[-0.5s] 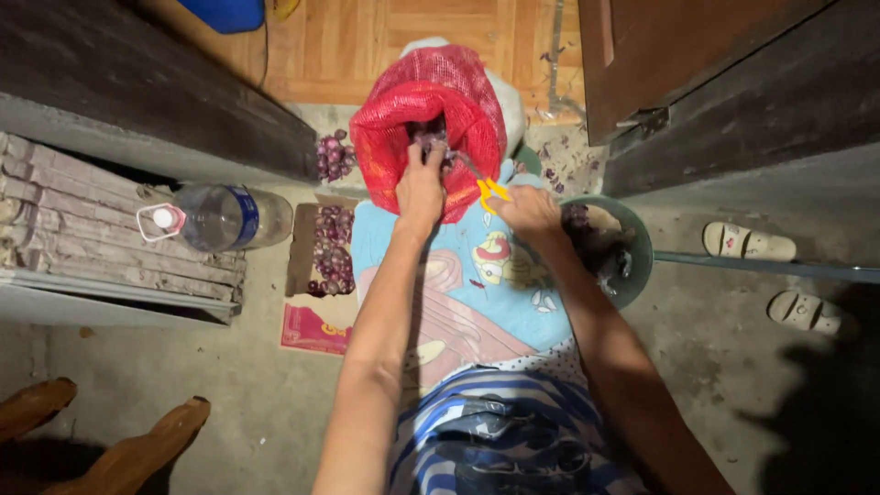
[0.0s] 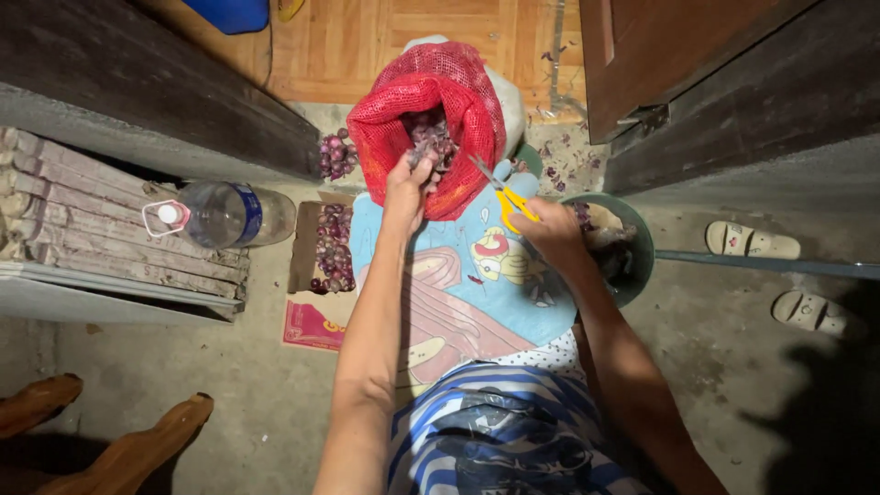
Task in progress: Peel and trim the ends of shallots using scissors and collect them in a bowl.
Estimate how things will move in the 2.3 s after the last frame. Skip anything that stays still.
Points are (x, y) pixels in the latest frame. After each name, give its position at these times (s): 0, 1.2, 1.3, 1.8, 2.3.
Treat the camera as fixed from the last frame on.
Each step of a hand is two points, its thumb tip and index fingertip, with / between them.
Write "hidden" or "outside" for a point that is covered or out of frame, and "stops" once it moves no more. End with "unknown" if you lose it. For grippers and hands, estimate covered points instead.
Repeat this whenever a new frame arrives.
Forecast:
yellow-handled scissors: (502, 193) (656, 300) (651, 313) (646, 316) (641, 316)
handful of purple shallots: (428, 159) (618, 258) (617, 257) (627, 263) (628, 268)
left hand: (431, 160)/(432, 153) (618, 273)/(631, 237) (620, 269)/(624, 234) (625, 274)/(634, 252) (627, 279)/(641, 257)
right hand: (513, 218)/(528, 223) (657, 320)/(657, 323) (653, 347)/(655, 344) (637, 350)/(660, 356) (632, 342)/(649, 352)

